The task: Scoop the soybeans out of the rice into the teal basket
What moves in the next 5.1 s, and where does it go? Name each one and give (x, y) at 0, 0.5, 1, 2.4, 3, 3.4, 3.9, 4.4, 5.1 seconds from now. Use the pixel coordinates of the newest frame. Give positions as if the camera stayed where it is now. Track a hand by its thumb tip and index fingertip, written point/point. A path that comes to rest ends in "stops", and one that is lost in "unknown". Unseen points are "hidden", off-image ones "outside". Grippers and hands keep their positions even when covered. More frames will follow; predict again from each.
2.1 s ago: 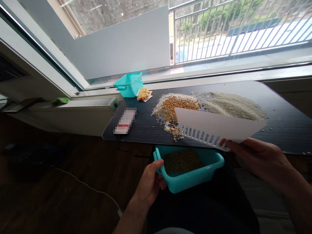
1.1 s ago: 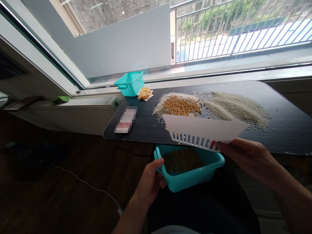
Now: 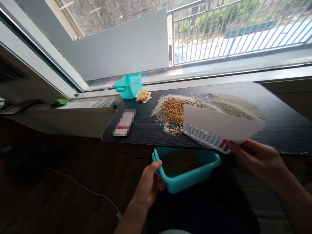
white slotted plastic scraper: (218, 127) (220, 119) (220, 124) (207, 122) (206, 129) (198, 131) (178, 138) (189, 127) (216, 119)
teal basket with soybeans: (185, 168) (186, 169) (186, 169) (186, 168) (185, 168) (181, 167) (173, 166) (183, 168) (186, 169)
left hand: (161, 160)/(158, 173) (162, 160)/(159, 173) (162, 160)/(159, 173) (162, 160)/(159, 173) (162, 160)/(158, 173) (158, 159)/(155, 173) (152, 159)/(149, 171) (159, 160)/(156, 172) (163, 160)/(159, 172)
right hand: (226, 144)/(222, 141) (227, 135)/(225, 135) (229, 139)/(226, 139) (217, 137)/(214, 138) (218, 145)/(213, 140) (211, 147)/(206, 143) (194, 147)/(189, 144) (200, 141)/(196, 140) (222, 135)/(219, 136)

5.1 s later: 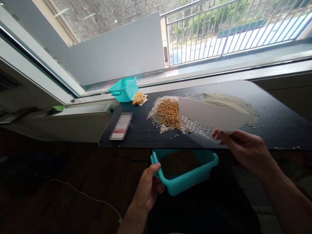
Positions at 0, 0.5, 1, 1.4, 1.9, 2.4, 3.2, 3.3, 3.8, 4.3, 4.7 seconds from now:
white slotted plastic scraper: (210, 119) (204, 120) (210, 124) (208, 126) (205, 127) (205, 131) (178, 132) (170, 134) (201, 129) (217, 117) (206, 118)
teal basket with soybeans: (183, 170) (183, 171) (184, 170) (183, 170) (182, 170) (181, 169) (175, 167) (172, 167) (175, 167) (181, 170) (184, 171)
left hand: (160, 162)/(157, 175) (159, 162)/(157, 175) (159, 163)/(157, 176) (159, 162)/(156, 176) (158, 162)/(155, 176) (157, 162)/(155, 176) (152, 161)/(150, 176) (150, 161)/(148, 175) (152, 161)/(150, 175) (158, 162)/(155, 175) (160, 162)/(157, 176)
right hand: (217, 134)/(214, 135) (211, 134)/(209, 135) (219, 140)/(216, 139) (217, 142)/(214, 140) (215, 143)/(212, 140) (216, 147)/(213, 144) (189, 146)/(187, 145) (183, 146)/(181, 145) (208, 145)/(204, 142) (222, 133)/(220, 132) (213, 133)/(211, 133)

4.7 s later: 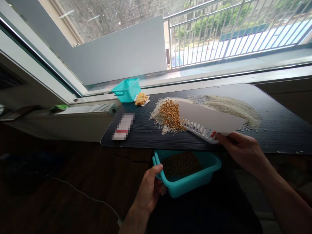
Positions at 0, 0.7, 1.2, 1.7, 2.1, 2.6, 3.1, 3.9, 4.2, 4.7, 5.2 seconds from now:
white slotted plastic scraper: (208, 120) (216, 128) (220, 127) (215, 127) (216, 128) (216, 129) (216, 131) (216, 134) (213, 132) (213, 132) (219, 130)
right hand: (215, 136)/(213, 135) (225, 147)/(221, 142) (227, 144)/(224, 141) (224, 143)/(220, 140) (224, 145)/(221, 142) (225, 146)/(222, 143) (226, 149)/(223, 144) (226, 151)/(224, 146) (223, 150)/(220, 146) (224, 149)/(220, 145) (225, 146)/(223, 141)

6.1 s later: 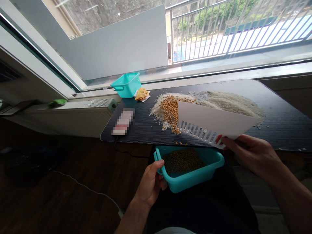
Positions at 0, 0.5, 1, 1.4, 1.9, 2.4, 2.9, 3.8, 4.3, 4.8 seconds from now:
white slotted plastic scraper: (214, 123) (218, 125) (214, 125) (213, 125) (212, 125) (208, 127) (205, 127) (211, 134) (210, 134) (203, 132)
right hand: (221, 139)/(217, 137) (226, 142)/(222, 139) (223, 142)/(220, 139) (222, 143)/(218, 138) (222, 142)/(219, 138) (218, 143)/(214, 137) (217, 143)/(212, 138) (222, 151)/(219, 147) (223, 152)/(218, 147) (213, 148)/(208, 143)

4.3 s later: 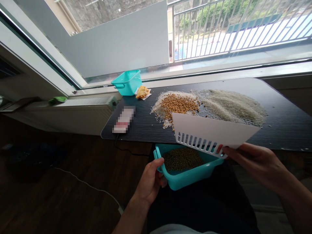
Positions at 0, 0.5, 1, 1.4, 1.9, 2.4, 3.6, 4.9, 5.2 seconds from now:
white slotted plastic scraper: (211, 133) (204, 131) (216, 123) (225, 117) (210, 121) (205, 123) (212, 128) (189, 113) (181, 115)
teal basket with soybeans: (187, 165) (187, 166) (187, 166) (185, 166) (185, 165) (185, 165) (185, 165) (175, 162) (174, 161)
left hand: (164, 157)/(160, 170) (163, 158)/(160, 171) (164, 158)/(160, 170) (163, 158)/(160, 170) (163, 158)/(160, 170) (162, 158)/(159, 171) (161, 157)/(158, 171) (154, 156)/(150, 169) (153, 156)/(149, 168)
right hand: (224, 151)/(219, 146) (214, 147)/(209, 142) unknown

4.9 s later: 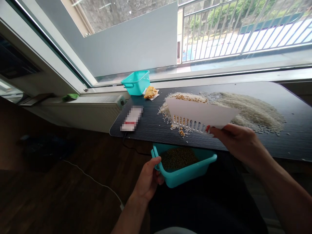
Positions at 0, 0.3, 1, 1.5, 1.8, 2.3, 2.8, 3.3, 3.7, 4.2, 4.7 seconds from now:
white slotted plastic scraper: (199, 115) (191, 117) (187, 122) (205, 124) (209, 125) (209, 128) (212, 127) (213, 124) (210, 126) (211, 128) (213, 129)
teal basket with soybeans: (183, 164) (182, 163) (176, 162) (181, 163) stops
right hand: (210, 130)/(209, 132) (203, 128)/(203, 131) (201, 134)/(201, 136) (219, 139)/(218, 142) (221, 141)/(219, 142) (221, 143)/(218, 145) (224, 143)/(221, 143) (223, 142)/(221, 142) (222, 142)/(219, 141) (224, 143)/(219, 143) (224, 146)/(222, 145)

